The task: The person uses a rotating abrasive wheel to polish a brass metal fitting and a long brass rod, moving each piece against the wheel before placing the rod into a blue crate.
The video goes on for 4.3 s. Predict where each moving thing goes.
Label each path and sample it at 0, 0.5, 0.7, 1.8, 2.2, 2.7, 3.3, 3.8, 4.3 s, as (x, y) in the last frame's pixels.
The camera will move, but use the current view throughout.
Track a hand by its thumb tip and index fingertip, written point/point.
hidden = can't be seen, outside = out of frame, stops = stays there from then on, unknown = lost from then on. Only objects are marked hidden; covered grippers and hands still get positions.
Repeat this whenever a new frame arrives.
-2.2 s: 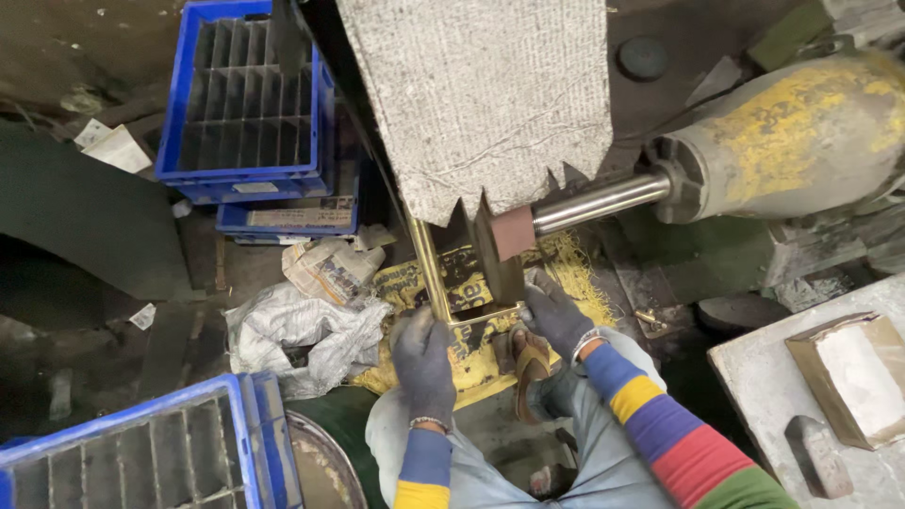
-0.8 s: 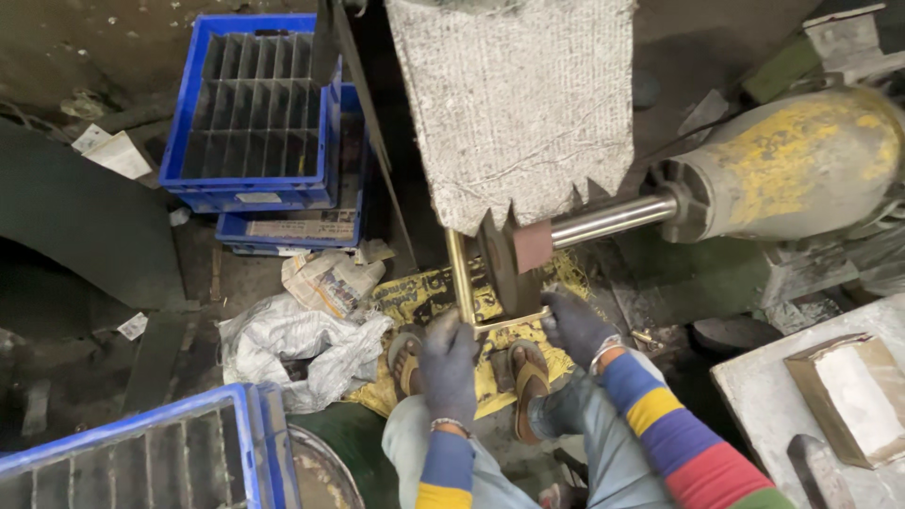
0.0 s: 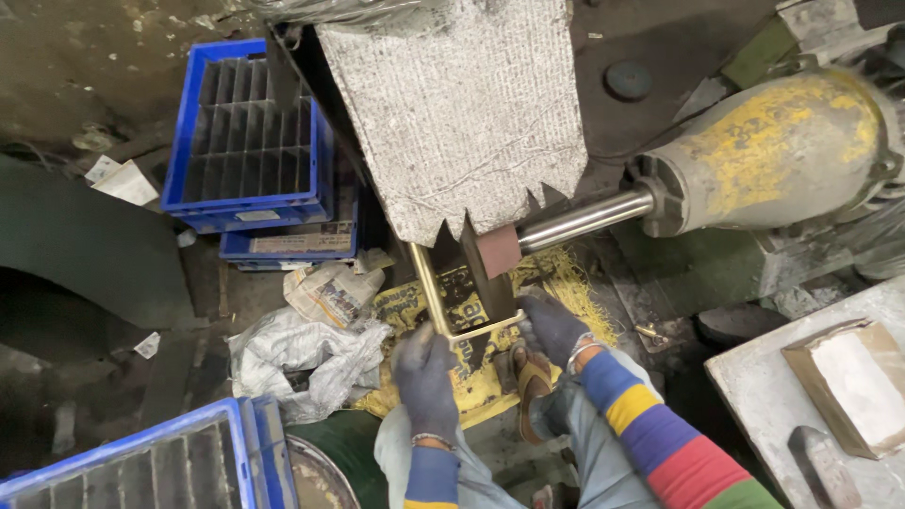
L-shaped brass rod fitting: (438, 314) (479, 309) (475, 310) (445, 351) (451, 394) (470, 438) (489, 489) (487, 501) (518, 477)
left hand: (442, 339)/(437, 324) (479, 329)/(480, 315) (474, 332)/(476, 317) (454, 386)/(437, 356) (431, 454)/(425, 416) (449, 472)/(486, 457) outside outside/(518, 500) (515, 498)/(521, 468)
right hand: (523, 303)/(513, 312) (570, 317)/(559, 297) (564, 318)/(557, 298) (537, 352)/(530, 344) (562, 389)/(559, 398) (588, 401)/(581, 396) (581, 401)/(568, 392) (586, 415)/(566, 388) outside/(565, 486)

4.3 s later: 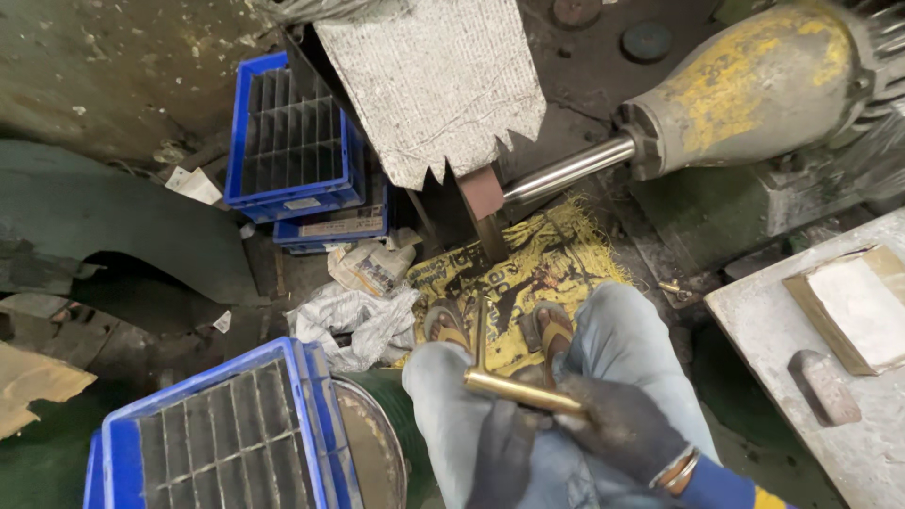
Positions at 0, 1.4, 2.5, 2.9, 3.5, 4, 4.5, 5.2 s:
L-shaped brass rod fitting: (512, 390) (536, 297) (512, 329) (521, 385) (511, 384) (511, 372) (509, 364) (510, 365)
left hand: (510, 408)/(518, 388) (499, 304)/(512, 314) (549, 335)/(552, 322) (504, 421)/(494, 402) (493, 393)/(484, 382) (489, 384)/(486, 375) (490, 375)/(487, 365) (500, 381)/(487, 373)
right hand: (559, 422)/(549, 394) (584, 285)/(577, 273) (547, 392)/(532, 362) (543, 383)/(530, 374) (535, 377)/(529, 361) (524, 380)/(522, 363) (520, 372)/(516, 352) (522, 369)/(520, 353)

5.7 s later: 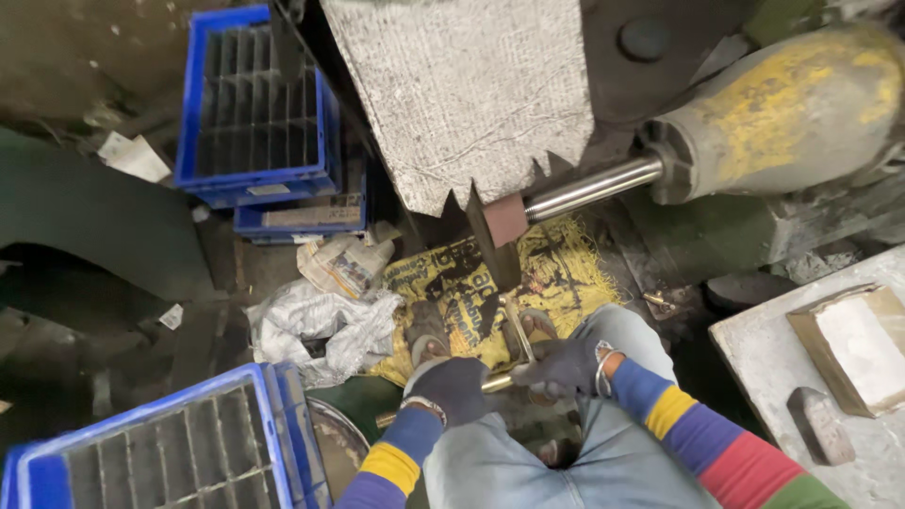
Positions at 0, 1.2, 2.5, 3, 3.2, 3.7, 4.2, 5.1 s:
L-shaped brass rod fitting: (503, 379) (510, 383) (504, 378) (499, 338) (489, 330) (478, 314) (481, 357) (565, 469)
left hand: (494, 398)/(481, 385) (492, 400)/(484, 394) (486, 393)/(478, 385) (485, 358)/(472, 345) (474, 346)/(462, 336) (469, 328)/(459, 311) (473, 382)/(461, 366) (553, 498)/(534, 447)
right hand: (514, 379)/(536, 382) (525, 393)/(524, 368) (520, 378)/(535, 374) (512, 350)/(491, 328) (511, 351)/(494, 331) (507, 335)/(503, 330) (560, 340)/(561, 339) (525, 502)/(501, 433)

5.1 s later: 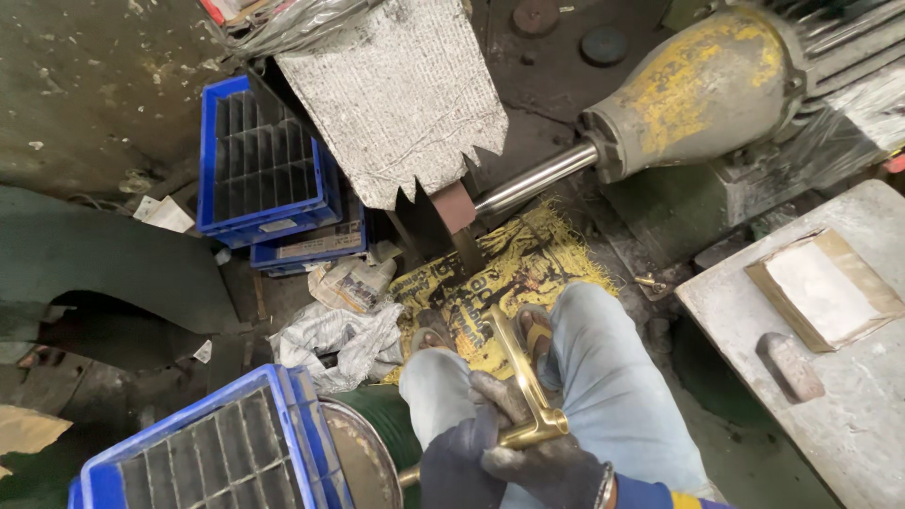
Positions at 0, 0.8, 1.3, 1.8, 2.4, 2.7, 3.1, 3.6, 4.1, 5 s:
L-shaped brass rod fitting: (529, 427) (543, 343) (508, 355) (502, 342) (515, 338) (515, 339) (516, 333) (513, 319) (522, 319) (524, 316)
left hand: (526, 457)/(507, 416) (393, 407)/(443, 351) (388, 353)/(419, 321) (445, 323)/(459, 311) (473, 316)/(487, 302) (470, 308)/(491, 301) (478, 299)/(503, 299) (484, 300)/(497, 296) (492, 295)/(502, 295) (498, 300)/(501, 306)
right hand: (489, 451)/(468, 397) (519, 393)/(494, 374) (508, 385)/(505, 366) (492, 378)/(491, 364) (499, 365)/(503, 369) (498, 366)/(503, 369) (502, 362)/(507, 370) (492, 341)/(502, 355) (499, 340)/(506, 350) (496, 333)/(498, 338)

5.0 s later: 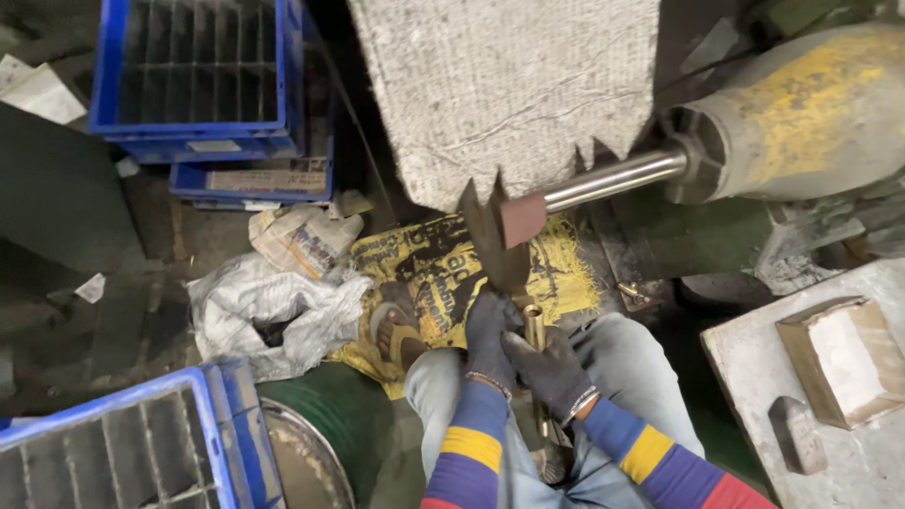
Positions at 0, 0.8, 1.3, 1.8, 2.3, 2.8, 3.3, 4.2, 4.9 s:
L-shaped brass rod fitting: (533, 324) (527, 322) (527, 322) (528, 317) (521, 316) (509, 314) (518, 437) (544, 446) (551, 388)
left hand: (497, 292)/(500, 301) (499, 303)/(503, 304) (490, 292)/(495, 292) (499, 294)/(500, 288) (484, 287)/(490, 286) (459, 291)/(471, 285) (421, 411)/(438, 380) (450, 416)/(452, 385) (483, 378)/(478, 349)
right hand: (507, 348)/(505, 351) (501, 334)/(504, 348) (501, 340)/(496, 348) (503, 335)/(501, 340) (505, 341)/(502, 337) (489, 341)/(497, 338) (529, 414)/(492, 411) (548, 470)/(553, 435) (545, 414)/(559, 399)

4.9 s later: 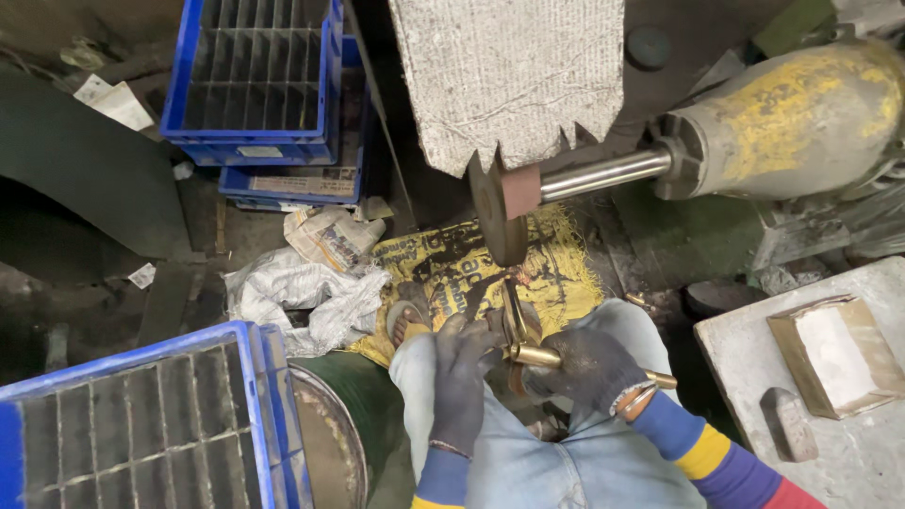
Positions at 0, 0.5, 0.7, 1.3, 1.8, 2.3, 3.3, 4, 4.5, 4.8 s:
L-shaped brass rod fitting: (542, 356) (539, 341) (540, 335) (532, 294) (545, 316) (553, 379) (516, 300) (507, 289) stops
left hand: (481, 346)/(478, 322) (507, 340)/(490, 314) (509, 332)/(491, 310) (499, 288)/(482, 281) (498, 312)/(491, 303) (459, 358)/(461, 332) (435, 335)/(447, 325) (429, 327)/(442, 316) stops
right hand: (535, 377)/(549, 367) (539, 353)/(554, 345) (539, 348)/(549, 338) (534, 309)/(547, 297) (549, 332)/(556, 319) (570, 402)/(561, 374) (532, 329)/(515, 322) (510, 303)/(513, 316) (521, 328)/(504, 306) (514, 311)/(505, 305)

